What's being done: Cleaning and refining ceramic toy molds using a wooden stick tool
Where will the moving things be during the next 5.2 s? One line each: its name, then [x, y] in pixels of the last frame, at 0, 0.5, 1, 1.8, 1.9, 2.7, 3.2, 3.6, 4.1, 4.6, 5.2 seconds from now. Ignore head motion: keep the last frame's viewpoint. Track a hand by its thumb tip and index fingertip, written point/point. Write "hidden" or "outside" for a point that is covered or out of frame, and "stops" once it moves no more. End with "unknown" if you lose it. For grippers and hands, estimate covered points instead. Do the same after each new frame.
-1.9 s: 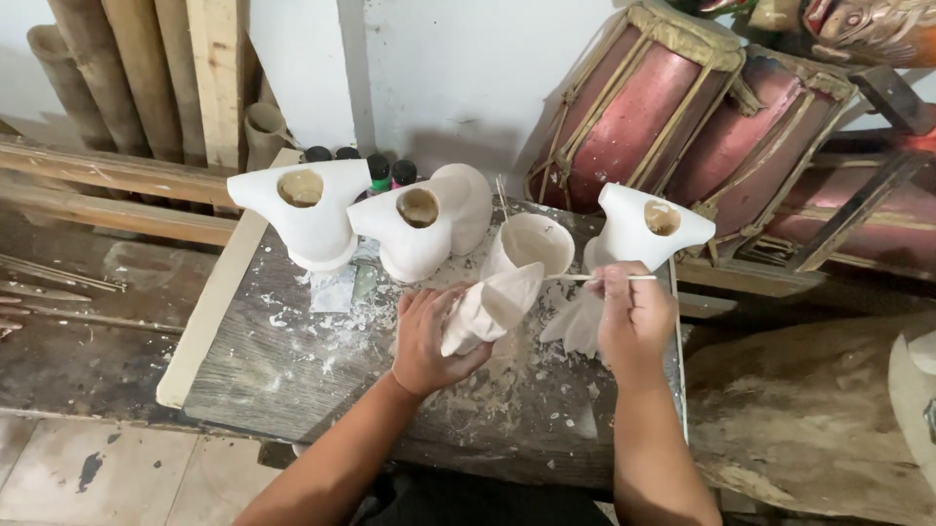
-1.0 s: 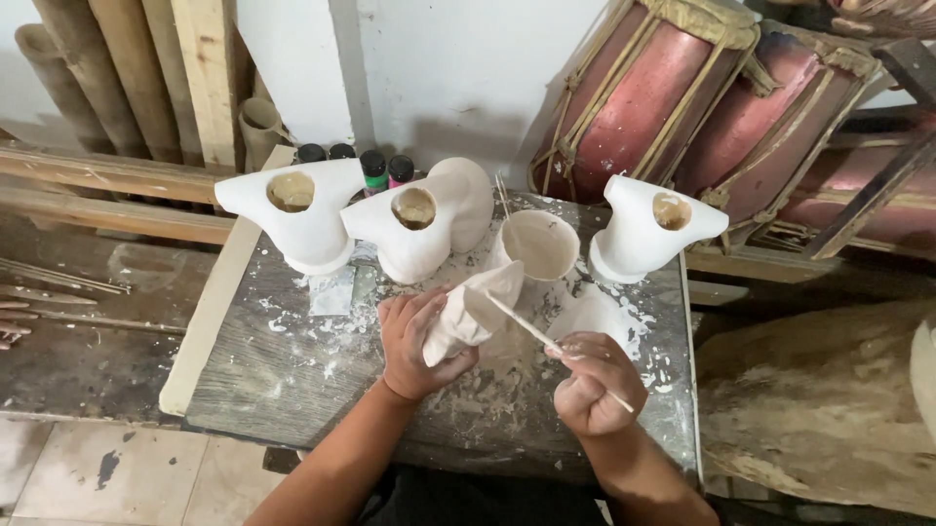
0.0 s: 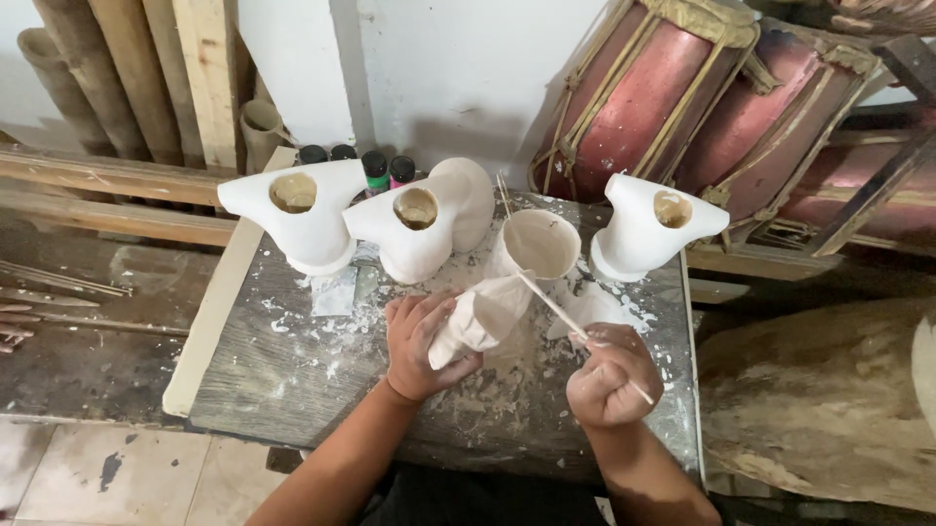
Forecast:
thin white-coated wooden stick tool: [585, 338] [560, 361] [580, 353] [568, 301] [569, 300] [570, 356] [582, 342] [545, 367] [568, 354] [583, 345] [579, 348]
right hand: [613, 362]/[595, 347] [588, 386]/[571, 368] [609, 372]/[597, 363] [593, 293]/[587, 311] [598, 289]/[588, 312] [590, 365]/[572, 357] [609, 351]/[589, 347] [557, 393]/[544, 370] [584, 372]/[570, 361] [600, 367]/[589, 351] [603, 365]/[586, 352]

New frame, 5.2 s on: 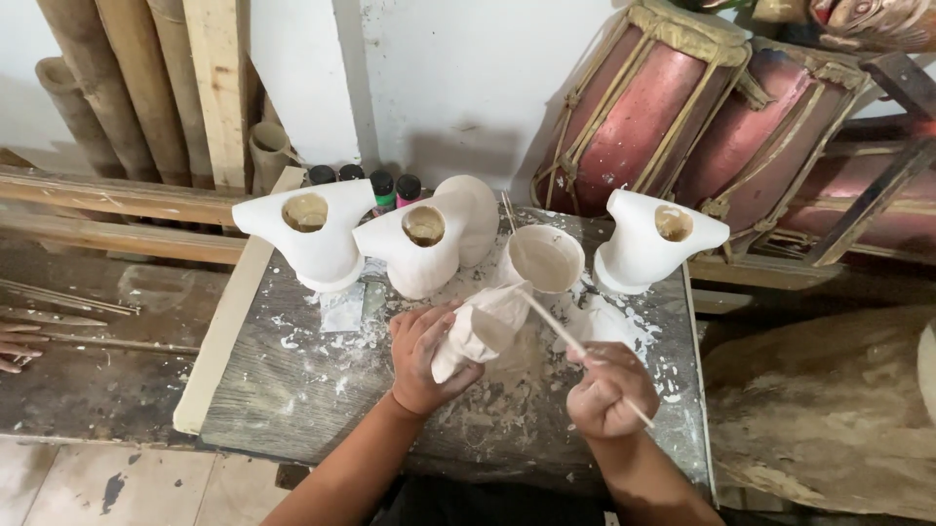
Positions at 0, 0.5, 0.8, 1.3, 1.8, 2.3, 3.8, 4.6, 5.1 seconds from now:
white carved figurine head: [481, 329] [480, 328] [477, 326] [475, 323] [472, 322] [473, 320] [466, 324] [466, 316] [473, 326]
thin white-coated wooden stick tool: [585, 358] [554, 380] [579, 368] [575, 369] [559, 387] [580, 370] [549, 251] [590, 280] [615, 271]
left hand: [484, 356]/[454, 318] [487, 356]/[453, 318] [480, 353]/[448, 316] [483, 351]/[447, 313] [480, 351]/[442, 313] [477, 348]/[442, 311] [487, 365]/[446, 314] [479, 357]/[448, 296] [464, 350]/[457, 297]
right hand: [609, 374]/[592, 362] [570, 409]/[560, 388] [595, 391]/[582, 375] [595, 388]/[581, 372] [573, 411]/[563, 394] [596, 393]/[581, 376] [543, 264]/[545, 270] [581, 273]/[576, 273] [638, 276]/[613, 269]

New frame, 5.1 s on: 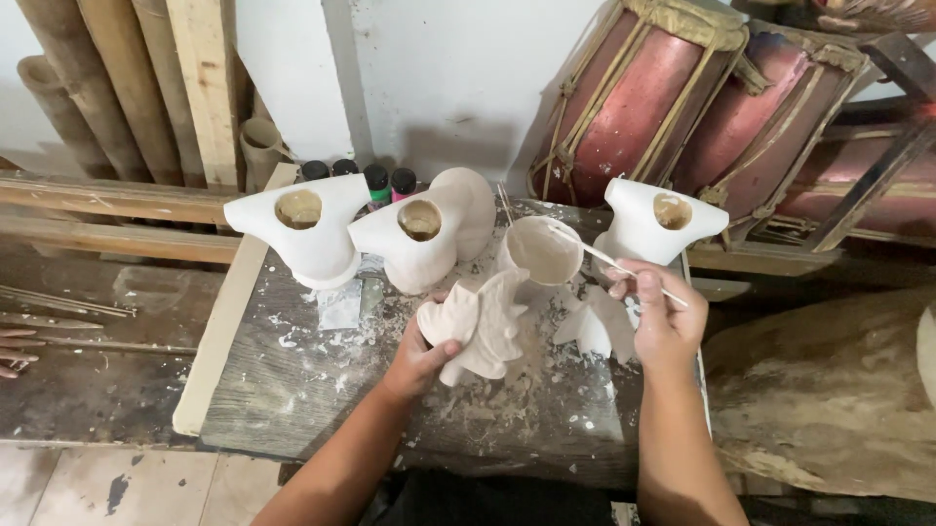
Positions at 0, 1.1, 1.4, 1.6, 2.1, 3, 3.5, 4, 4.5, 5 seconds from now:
thin white-coated wooden stick tool: [619, 266] [567, 344] [568, 340] [550, 350] [558, 368] [585, 339] [571, 344] [559, 357] [585, 336] [566, 351]
left hand: [467, 349]/[458, 295] [456, 344]/[451, 302] [454, 345]/[450, 300] [454, 345]/[448, 299] [456, 346]/[453, 302] [457, 346]/[454, 302] [459, 346]/[455, 301] [457, 345]/[453, 301] [450, 344]/[447, 299] [447, 341]/[449, 297]
right hand: [642, 271]/[616, 264] [590, 355]/[574, 353] [589, 351]/[573, 347] [571, 371]/[553, 357] [580, 386]/[558, 374] [610, 357]/[592, 347] [599, 352]/[584, 345] [584, 374]/[564, 370] [611, 354]/[591, 345] [589, 377]/[575, 361]

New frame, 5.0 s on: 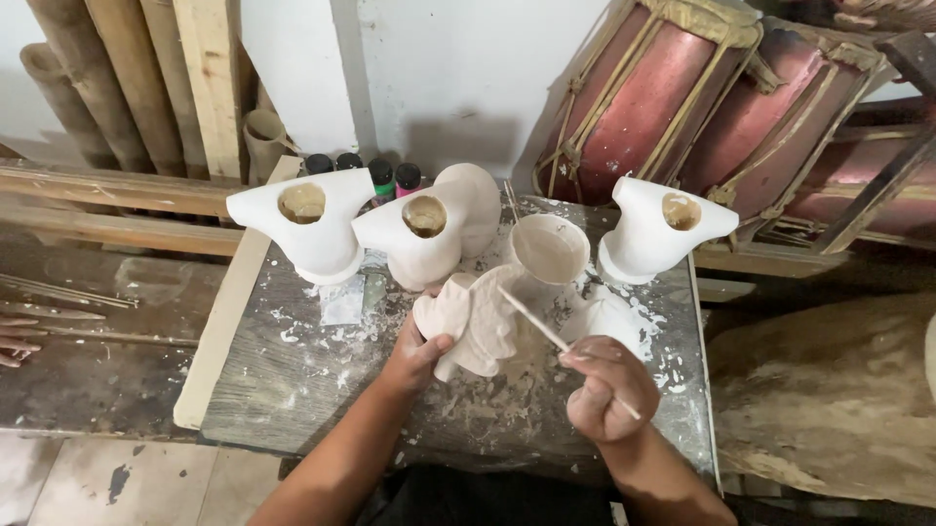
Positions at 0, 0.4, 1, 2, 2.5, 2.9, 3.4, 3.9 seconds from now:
thin white-coated wooden stick tool: [569, 352] [571, 356] [590, 341] [666, 239] [570, 315] [578, 307] [560, 321] [558, 313]
right hand: [592, 378]/[577, 362] [599, 373]/[579, 363] [628, 367]/[617, 361] [729, 225]/[696, 241] [620, 297]/[590, 313] [629, 303]/[597, 309] [601, 313]/[575, 322] [606, 314]/[576, 318]

